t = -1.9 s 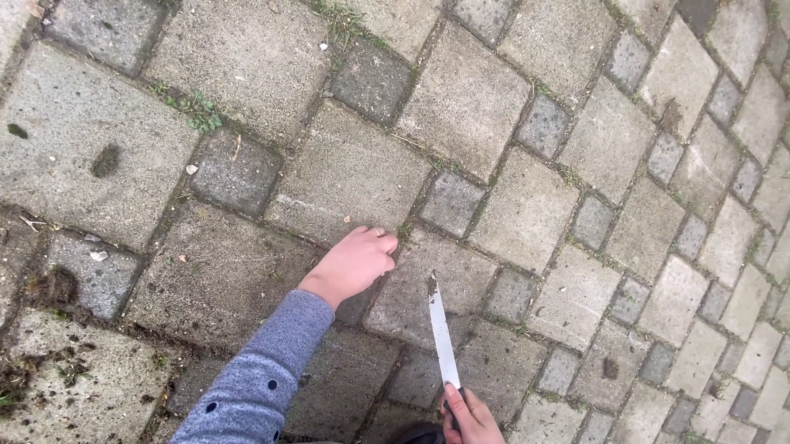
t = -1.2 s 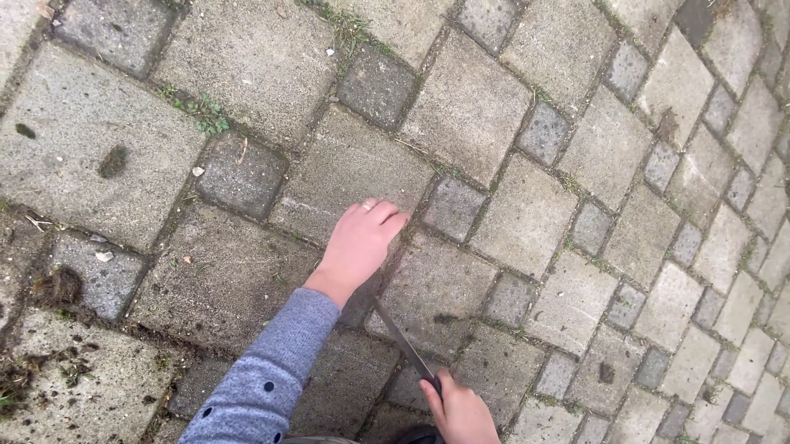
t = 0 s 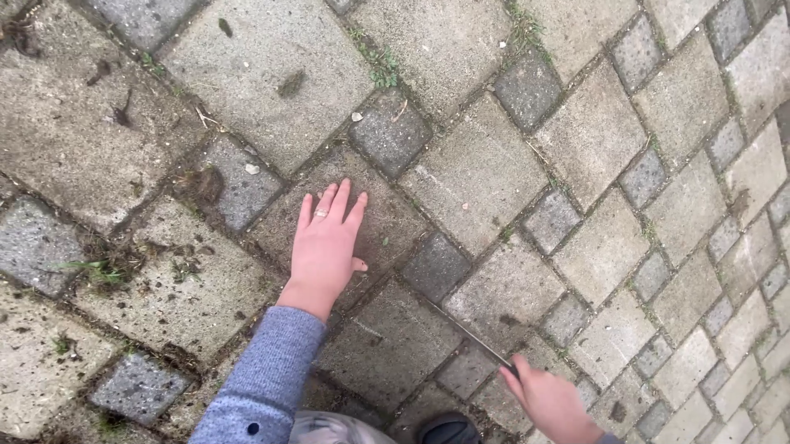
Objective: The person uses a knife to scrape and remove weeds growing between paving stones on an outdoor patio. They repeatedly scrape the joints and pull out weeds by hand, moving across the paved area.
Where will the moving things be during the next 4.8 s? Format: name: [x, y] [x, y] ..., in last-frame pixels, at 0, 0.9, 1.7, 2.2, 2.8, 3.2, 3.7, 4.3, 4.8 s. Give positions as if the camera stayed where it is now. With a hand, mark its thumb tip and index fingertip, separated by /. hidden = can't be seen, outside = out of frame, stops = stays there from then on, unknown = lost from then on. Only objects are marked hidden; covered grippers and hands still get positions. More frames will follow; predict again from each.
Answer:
long kitchen knife with black handle: [494, 354] [497, 363] [479, 366] [469, 364] [501, 378] [506, 383] [523, 371] [541, 315] [507, 341]
left hand: [360, 269]/[365, 192] [341, 278]/[362, 200] [358, 293]/[370, 196] [361, 296]/[375, 199] [414, 306]/[422, 287] [407, 293]/[422, 284] [418, 291]/[422, 285] [448, 284]/[439, 279] [449, 289]/[454, 284]
right hand: [501, 373]/[512, 369] [499, 376]/[518, 375] [485, 377]/[492, 392] [476, 373]/[479, 388] [506, 389]/[493, 405] [506, 403]/[512, 408] [522, 392]/[528, 388] [532, 335]/[536, 336] [507, 351]/[504, 365]

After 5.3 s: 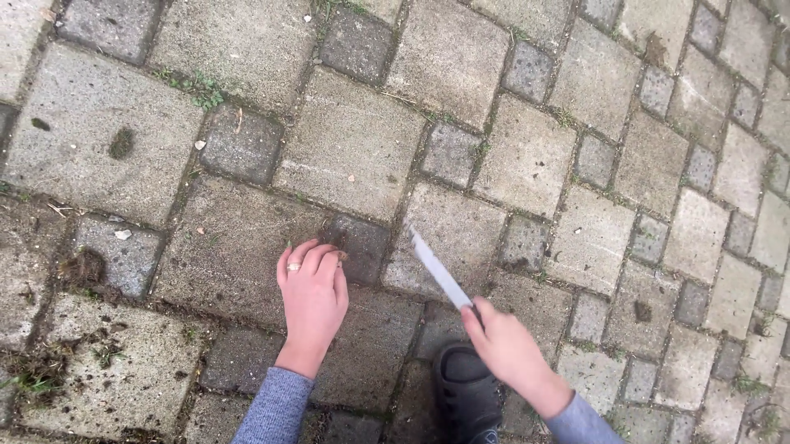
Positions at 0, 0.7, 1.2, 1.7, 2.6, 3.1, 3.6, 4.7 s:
long kitchen knife with black handle: [457, 295] [394, 323] [434, 287] [339, 367] [354, 260] [343, 202] [349, 142] [348, 134]
left hand: [336, 266]/[341, 259] [259, 272]/[259, 271] [255, 293]/[257, 288] [189, 326]/[186, 317] [272, 302]/[275, 285] [290, 290]/[230, 238] [271, 303]/[228, 234] [161, 119]/[156, 111]
right hand: [463, 312]/[463, 323] [400, 333]/[409, 326] [436, 302]/[452, 298] [348, 380]/[362, 368] [360, 285]/[368, 269] [357, 221]/[363, 207] [350, 180]/[370, 150] [346, 136]/[372, 138]

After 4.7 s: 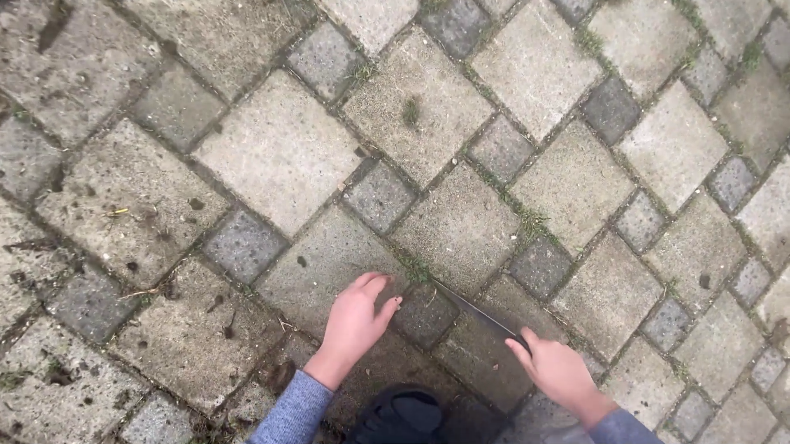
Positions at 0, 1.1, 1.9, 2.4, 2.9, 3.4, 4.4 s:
long kitchen knife with black handle: [506, 332] [484, 301] [502, 297] [469, 300] [471, 293] [468, 278] [427, 325]
left hand: [396, 300]/[388, 280] [402, 277]/[405, 266] [385, 271]/[386, 260] [382, 274]/[377, 264] [376, 267]/[376, 258] [382, 271]/[382, 257] [384, 267]/[384, 251]
right hand: [509, 344]/[522, 340] [482, 309]/[503, 318] [504, 311]/[503, 342] [461, 307]/[487, 312] [460, 292]/[477, 295] [468, 282]/[498, 304] [421, 338]/[437, 343]

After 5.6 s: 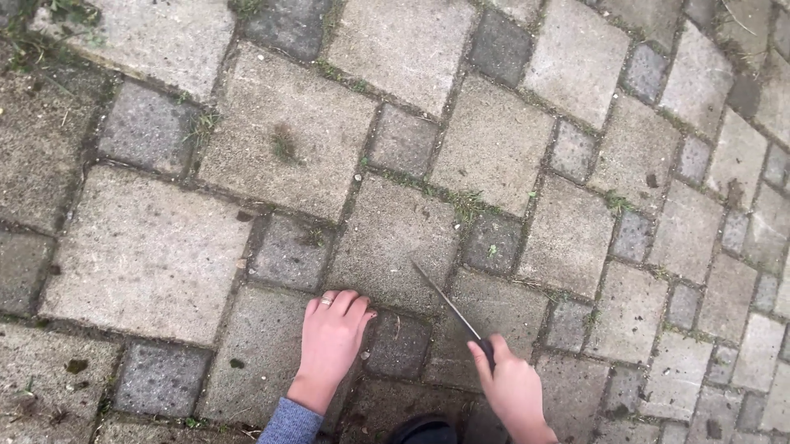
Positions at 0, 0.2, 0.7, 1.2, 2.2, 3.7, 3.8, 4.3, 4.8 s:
long kitchen knife with black handle: [474, 334] [505, 317] [459, 337] [475, 316] [453, 309] [553, 204] [551, 212] [547, 210] [550, 221]
left hand: [372, 312]/[366, 300] [356, 301]/[359, 295] [412, 279]/[404, 273] [420, 273]/[411, 261] [424, 268]/[414, 254] [431, 281]/[421, 220] [438, 286]/[429, 214] [448, 290]/[440, 207] [460, 295]/[430, 216]
right hand: [471, 347]/[488, 346] [501, 337]/[504, 342] [449, 355]/[454, 366] [467, 329]/[458, 341] [443, 318]/[429, 322] [561, 211]/[570, 215] [558, 221]/[563, 220] [553, 220]/[564, 223] [552, 224]/[559, 238]

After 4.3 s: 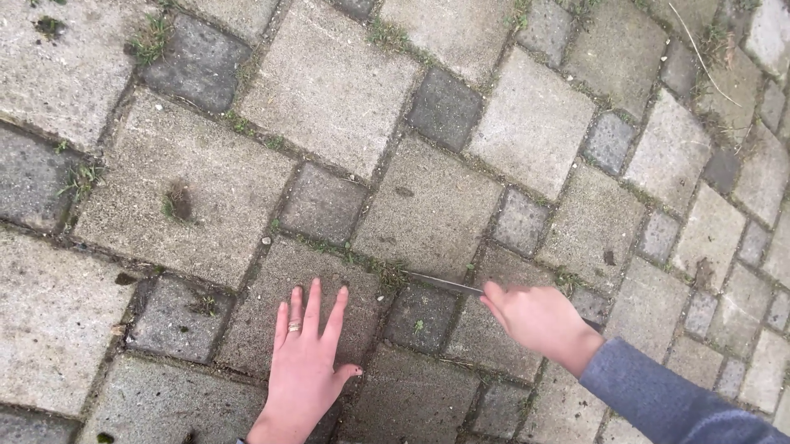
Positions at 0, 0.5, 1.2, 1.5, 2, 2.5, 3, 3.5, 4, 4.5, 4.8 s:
long kitchen knife with black handle: [479, 291] [472, 311] [406, 390] [448, 375] [420, 382] [500, 402] [508, 410] [484, 389] [462, 314] [462, 295] [460, 296]
left hand: [358, 370]/[345, 288] [364, 384]/[330, 300] [347, 386]/[306, 309] [353, 340]/[341, 296] [374, 315]/[374, 289] [427, 300]/[442, 293] [409, 282]/[426, 289] [420, 244]/[426, 242] [291, 284]/[294, 270] [304, 312]/[307, 294] [317, 307]/[320, 289]
right hand: [482, 305]/[496, 307] [470, 317]/[481, 330] [401, 367]/[395, 394] [440, 381]/[429, 398] [414, 396]/[421, 401] [491, 416]/[491, 433] [499, 423]/[496, 439] [475, 406]/[487, 413] [465, 328]/[478, 327] [464, 310]/[479, 314] [457, 303]/[478, 318]

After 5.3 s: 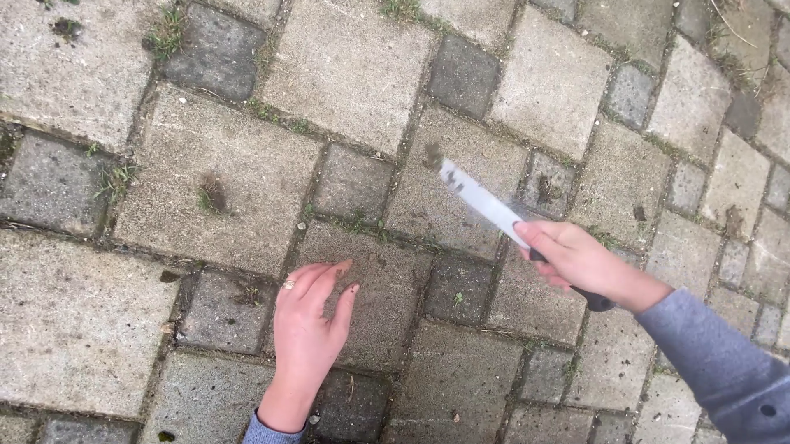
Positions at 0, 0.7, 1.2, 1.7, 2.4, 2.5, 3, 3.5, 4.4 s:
long kitchen knife with black handle: [515, 229] [524, 321] [485, 302] [475, 265] [483, 233] [477, 227] [468, 257] [466, 232] [453, 255]
left hand: [354, 289]/[348, 267] [361, 294]/[356, 270] [354, 294]/[348, 273] [353, 283]/[348, 263] [340, 268]/[335, 251] [342, 269]/[335, 249] [345, 275]/[341, 257] [324, 282]/[316, 262] [330, 291]/[322, 266]
right hand: [522, 235]/[526, 261] [524, 329]/[529, 348] [483, 314]/[502, 322] [470, 275]/[486, 262] [471, 236]/[511, 244] [467, 230]/[512, 239] [453, 266]/[480, 252] [459, 237]/[477, 235] [435, 261]/[472, 262]

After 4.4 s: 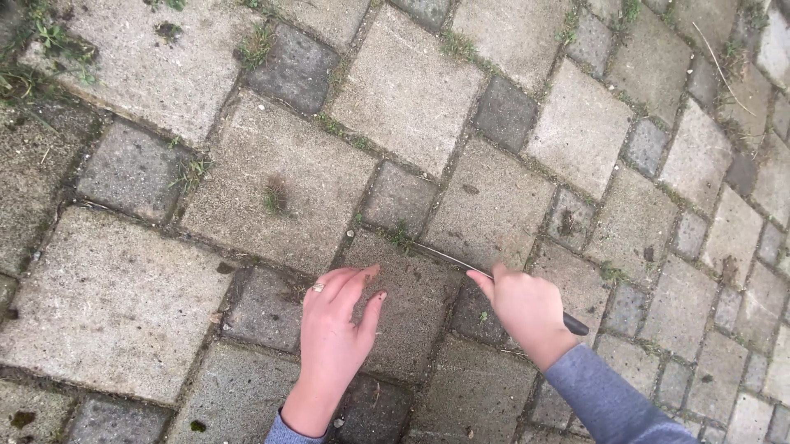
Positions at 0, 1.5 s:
left hand: [382, 296]/[376, 272] [403, 265]/[390, 223]
right hand: [470, 279]/[503, 283] [461, 285]/[484, 291]

